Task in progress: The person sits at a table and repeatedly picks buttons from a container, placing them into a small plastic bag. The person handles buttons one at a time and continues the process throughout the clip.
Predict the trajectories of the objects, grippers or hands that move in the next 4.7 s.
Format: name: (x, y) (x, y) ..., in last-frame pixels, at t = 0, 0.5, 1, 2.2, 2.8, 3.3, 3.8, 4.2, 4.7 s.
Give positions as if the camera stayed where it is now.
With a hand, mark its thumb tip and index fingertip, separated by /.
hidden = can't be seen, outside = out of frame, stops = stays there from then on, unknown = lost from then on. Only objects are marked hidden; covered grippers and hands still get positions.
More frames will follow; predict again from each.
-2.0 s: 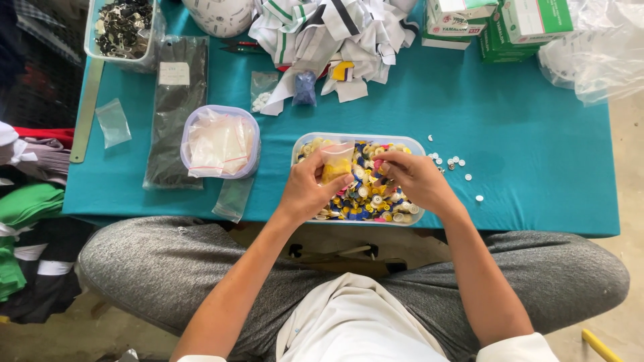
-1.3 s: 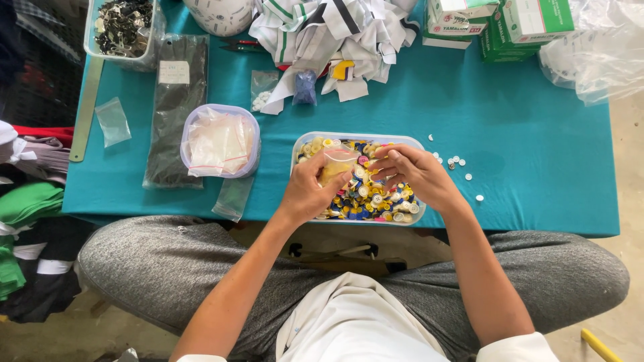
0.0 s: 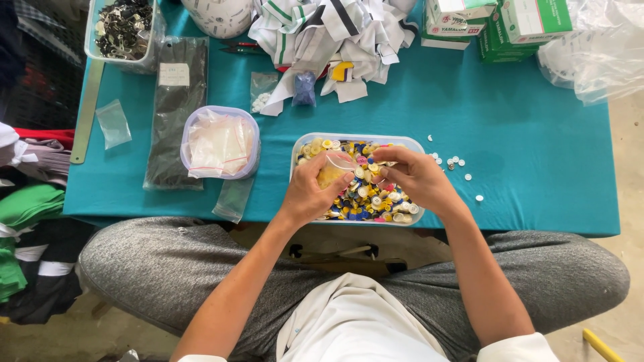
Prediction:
right hand: (386, 172)/(372, 153) (388, 168)/(377, 154) (376, 187)/(369, 179) (372, 190)/(369, 182) (374, 180)/(366, 168) (382, 174)/(371, 163) (377, 172)/(369, 156) (370, 185)/(366, 177) (377, 182)/(376, 169)

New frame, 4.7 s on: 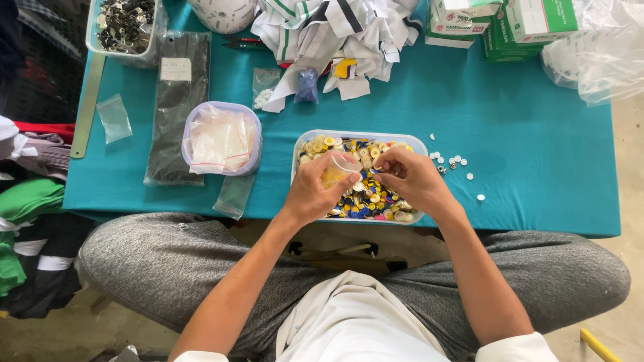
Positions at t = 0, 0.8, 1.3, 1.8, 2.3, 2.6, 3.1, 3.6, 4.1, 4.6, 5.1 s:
right hand: (379, 179)/(378, 166) (384, 188)/(372, 177) (382, 177)/(373, 171) (385, 170)/(377, 163) (381, 183)/(369, 177) (377, 192)/(370, 180) (383, 175)/(375, 167) (385, 191)/(377, 183) (380, 191)/(379, 185) (379, 182)/(374, 175) (383, 175)/(372, 163)

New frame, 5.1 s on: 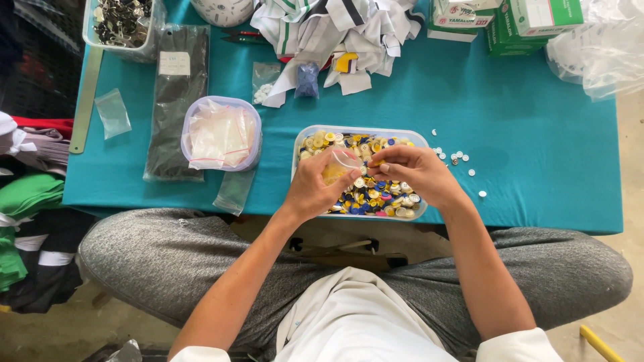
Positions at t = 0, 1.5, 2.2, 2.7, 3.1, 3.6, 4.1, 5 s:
small clear zip bag of yellow buttons: (340, 167) (351, 183) (344, 155) (332, 157) (341, 164) (346, 170) (343, 170) (356, 178)
left hand: (363, 171)/(358, 158) (373, 192)/(367, 175) (364, 172)/(348, 148) (358, 164)/(348, 142) (361, 169)/(355, 149) (361, 174)/(360, 153) (358, 176)/(356, 154) (372, 185)/(366, 161)
right hand: (384, 170)/(372, 158) (372, 179)/(362, 169) (378, 175)/(373, 152) (384, 169)/(374, 155) (388, 156)/(374, 150) (385, 168)/(375, 148) (389, 160)/(381, 151) (375, 173)/(361, 162)

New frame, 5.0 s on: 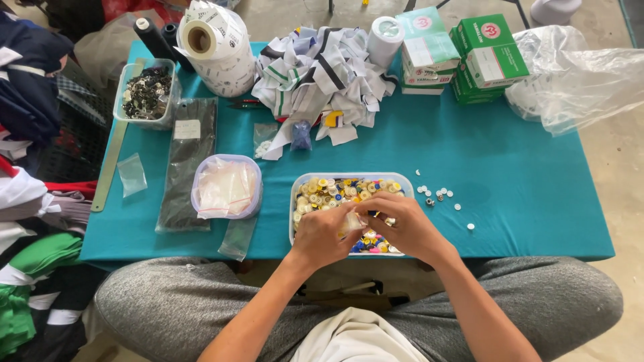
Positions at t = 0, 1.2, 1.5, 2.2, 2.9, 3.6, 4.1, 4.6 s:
small clear zip bag of yellow buttons: (351, 223) (328, 196) (321, 190) (319, 186) (319, 186) (303, 181) stops
left hand: (366, 229)/(358, 208) (344, 201)/(335, 190) (340, 197)/(330, 182) (337, 198)/(322, 182) (334, 197)/(321, 179) (318, 186)/(306, 174) (319, 185)/(308, 172) (324, 187)/(313, 176)
right hand: (366, 218)/(352, 209) (367, 201)/(356, 188) (350, 218)/(344, 201) (354, 218)/(342, 209) (374, 213)/(357, 193) (315, 239)/(308, 214) (358, 226)/(349, 220) (358, 245)/(326, 204)

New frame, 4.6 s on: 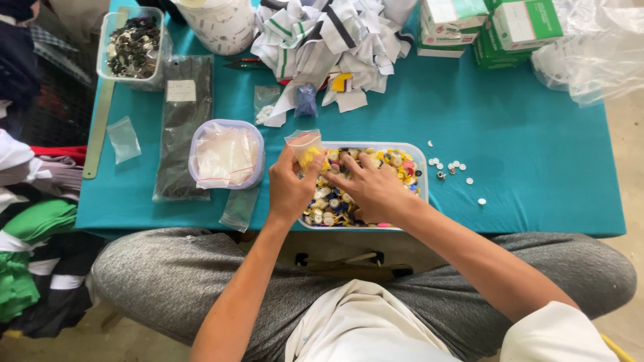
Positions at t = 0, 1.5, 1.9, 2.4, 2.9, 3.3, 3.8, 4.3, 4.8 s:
small clear zip bag of yellow buttons: (306, 149) (314, 155) (315, 155) (316, 156) (319, 165) (323, 171) (334, 175) (347, 190) (348, 194)
left hand: (325, 155)/(313, 142) (327, 159)/(319, 148) (325, 158)/(320, 148) (331, 161)/(321, 149) (338, 165)/(326, 145) (348, 172)/(333, 152) (357, 180)/(345, 158) (366, 199)/(356, 171) (365, 202)/(358, 175)
right hand: (359, 217)/(327, 173) (370, 195)/(351, 185) (342, 200)/(328, 188) (383, 192)/(359, 188) (389, 190)/(377, 190) (379, 206)/(373, 203) (392, 185)/(385, 176) (378, 186)/(371, 175) (369, 189)/(360, 180)

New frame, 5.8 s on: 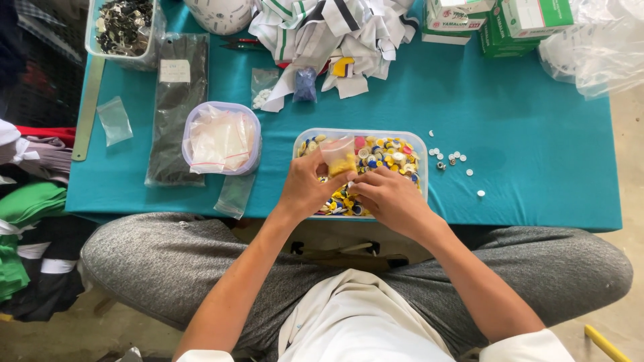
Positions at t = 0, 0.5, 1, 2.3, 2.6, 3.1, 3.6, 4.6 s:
small clear zip bag of yellow buttons: (339, 157) (336, 159) (336, 160) (347, 180) (348, 179) (347, 177) (352, 175) (324, 160)
left hand: (355, 175)/(345, 149) (350, 169)/(340, 152) (357, 168)/(347, 154) (364, 180)/(347, 188) (363, 180)/(348, 188) (363, 180)/(363, 181) (366, 185)/(351, 184) (351, 164)/(335, 147)
right hand: (358, 198)/(352, 192) (376, 184)/(364, 173) (386, 180)/(377, 171) (364, 176)/(358, 172) (366, 175)/(356, 172) (369, 175)/(361, 170) (370, 178)/(361, 171) (347, 191)/(338, 182)

